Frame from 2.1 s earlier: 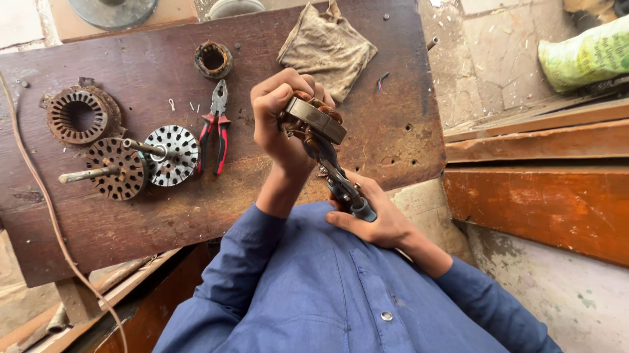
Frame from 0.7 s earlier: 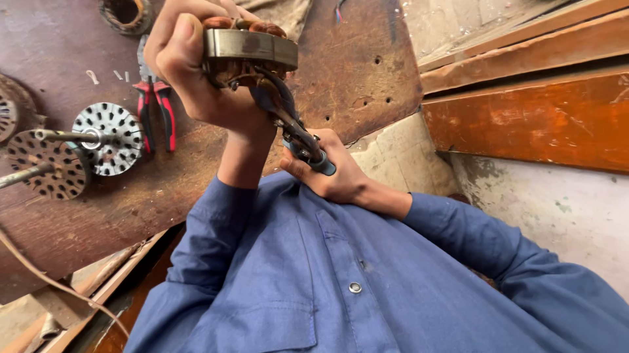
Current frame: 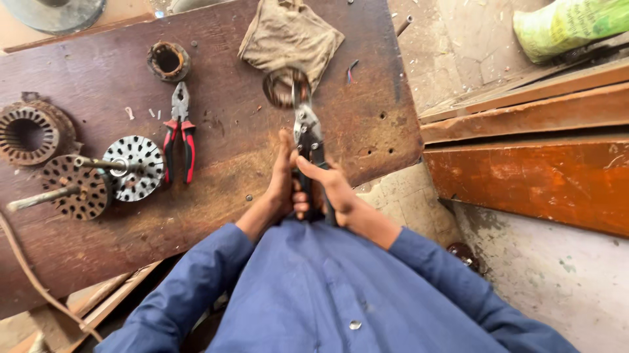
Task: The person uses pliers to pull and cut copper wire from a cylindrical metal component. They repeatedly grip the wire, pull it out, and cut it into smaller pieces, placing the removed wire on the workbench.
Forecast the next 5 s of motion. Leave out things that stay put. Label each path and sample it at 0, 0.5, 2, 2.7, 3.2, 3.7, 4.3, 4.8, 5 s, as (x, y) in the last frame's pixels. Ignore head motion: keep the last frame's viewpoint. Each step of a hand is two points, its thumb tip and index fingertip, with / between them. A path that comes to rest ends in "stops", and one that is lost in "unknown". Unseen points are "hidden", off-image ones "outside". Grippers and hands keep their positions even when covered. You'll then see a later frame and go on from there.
small motor stator with copper windings: (286, 88) (278, 124) (288, 119) (298, 106) (296, 106) (294, 114) stops
blue-handled tin snips: (309, 137) (301, 160) (313, 150) (317, 148) (327, 138) (324, 129) (330, 139) (365, 159) (356, 149)
left hand: (282, 132)/(326, 170) (277, 152)/(313, 189) (305, 90)/(306, 97) (322, 102)/(313, 101) (314, 99)/(307, 101) (323, 187)/(304, 161) (295, 162)/(292, 158) (296, 294)/(269, 257) (302, 277)/(273, 273)
right hand: (303, 161)/(301, 178) (294, 175)/(294, 192) (327, 160)/(303, 187) (318, 176)/(305, 179) (348, 175)/(328, 182) (346, 154)/(332, 170) (350, 156)/(332, 172) (363, 153)/(343, 174) (360, 152)/(343, 173)

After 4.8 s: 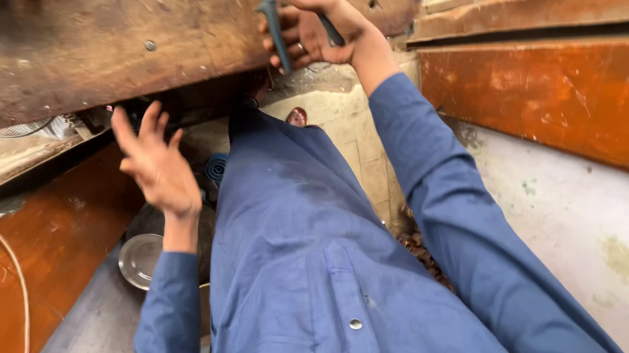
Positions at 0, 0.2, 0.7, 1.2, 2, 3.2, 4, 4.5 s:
blue-handled tin snips: (295, 15) outside outside outside outside outside outside (275, 2)
left hand: (128, 169)/(120, 117) (164, 157)/(128, 142) outside outside/(274, 18) outside/(222, 42) outside outside outside
right hand: outside/(261, 32) outside/(259, 29) (273, 35)/(249, 55) (231, 30)/(204, 54) outside/(191, 2) (214, 20)/(183, 35) outside (355, 3)/outside

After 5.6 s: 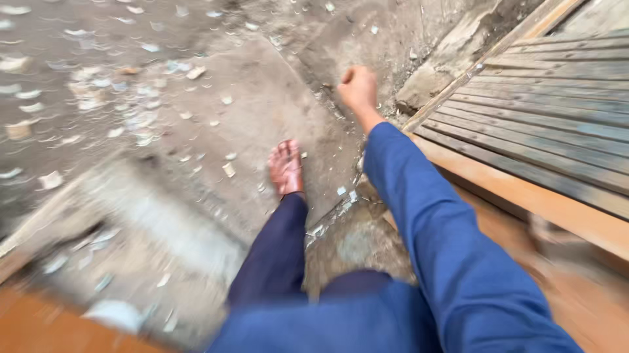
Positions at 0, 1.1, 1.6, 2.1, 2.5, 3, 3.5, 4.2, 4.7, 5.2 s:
blue-handled tin snips: (9, 347) (9, 347) (9, 347) (9, 347) (9, 347) outside outside (20, 350) outside outside
left hand: (315, 110)/(303, 105) (175, 310)/(147, 284) outside outside outside outside outside outside outside outside
right hand: (361, 53)/(360, 55) outside outside outside (6, 340)/outside outside outside outside outside outside

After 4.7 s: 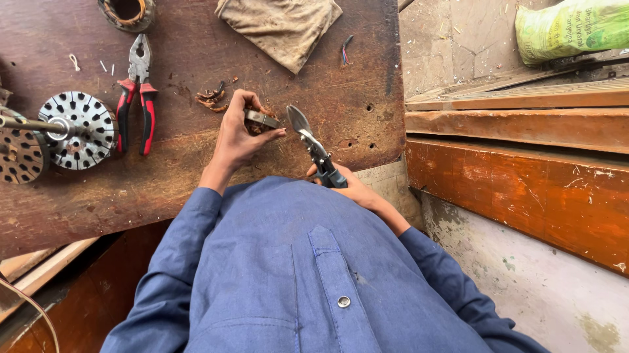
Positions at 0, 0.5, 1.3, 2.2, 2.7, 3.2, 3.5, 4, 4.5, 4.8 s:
small motor stator with copper windings: (260, 120) (264, 123) (271, 128) (273, 130) (274, 136) (266, 127) (266, 125) (267, 131) (266, 128) (267, 134)
blue-handled tin snips: (316, 151) (308, 151) (308, 155) (308, 160) (304, 163) stops
left hand: (284, 134)/(257, 105) (278, 138)/(264, 111) (278, 141)/(273, 100) (291, 142)/(265, 90) (285, 141)/(269, 91) (280, 139)/(265, 85) (282, 159)/(257, 90) (286, 159)/(263, 113) (243, 128)/(269, 116) (245, 114)/(260, 124)
right hand: (319, 191)/(312, 177) (337, 192)/(323, 157) (344, 193)/(330, 166) (328, 192)/(330, 180) (316, 186)/(328, 181) (315, 175)/(328, 173) (317, 177)/(328, 172) (322, 175)/(330, 168) (324, 177)/(330, 169) (322, 186)/(325, 178)

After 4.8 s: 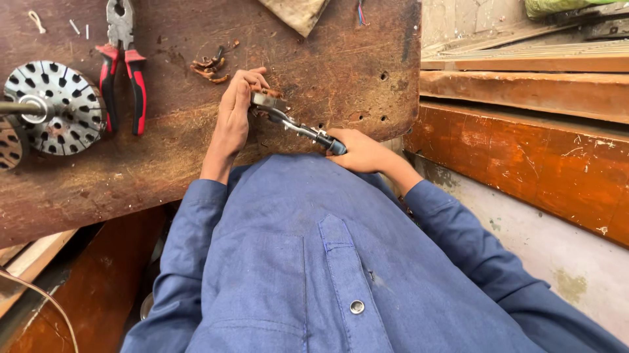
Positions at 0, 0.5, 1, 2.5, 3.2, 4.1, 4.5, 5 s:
small motor stator with copper windings: (267, 102) (269, 101) (264, 104) (297, 104) (304, 116) (302, 114) (304, 120) (303, 98)
blue-handled tin snips: (305, 130) (308, 129) (309, 133) (316, 146) (313, 155) (321, 155) (330, 161) (340, 147)
left hand: (245, 81)/(261, 91) (248, 83)/(260, 91) (234, 83)/(264, 94) (287, 72)/(293, 93) (299, 83)/(296, 102) (300, 83)/(294, 103) (301, 85)/(298, 102) (277, 44)/(298, 91)
right hand: (327, 160)/(329, 149) (330, 162)/(346, 151) (323, 163)/(334, 151) (323, 168)/(334, 161) (326, 175)/(334, 174) (338, 185)/(336, 167) (343, 190)/(345, 170) (357, 193)/(347, 153)

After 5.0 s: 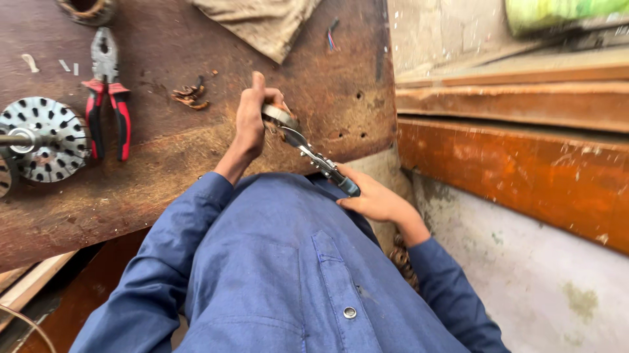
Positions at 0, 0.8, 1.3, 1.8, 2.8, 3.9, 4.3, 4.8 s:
small motor stator with copper windings: (279, 118) (236, 140) (238, 148) (245, 124) (295, 109) (304, 117) (313, 102) (314, 85)
left hand: (250, 71)/(275, 112) (180, 122)/(226, 122) (191, 180)/(238, 124) (112, 91)/(247, 100) (273, 62)/(290, 98) (282, 63)/(295, 103) (283, 48)/(301, 88) (264, 13)/(302, 67)
right hand: (340, 204)/(328, 167) (340, 214)/(336, 155) (327, 209)/(332, 164) (309, 197)/(310, 178) (321, 189)/(331, 190) (328, 197)/(324, 174) (330, 186)/(334, 180) (318, 174)/(330, 172)

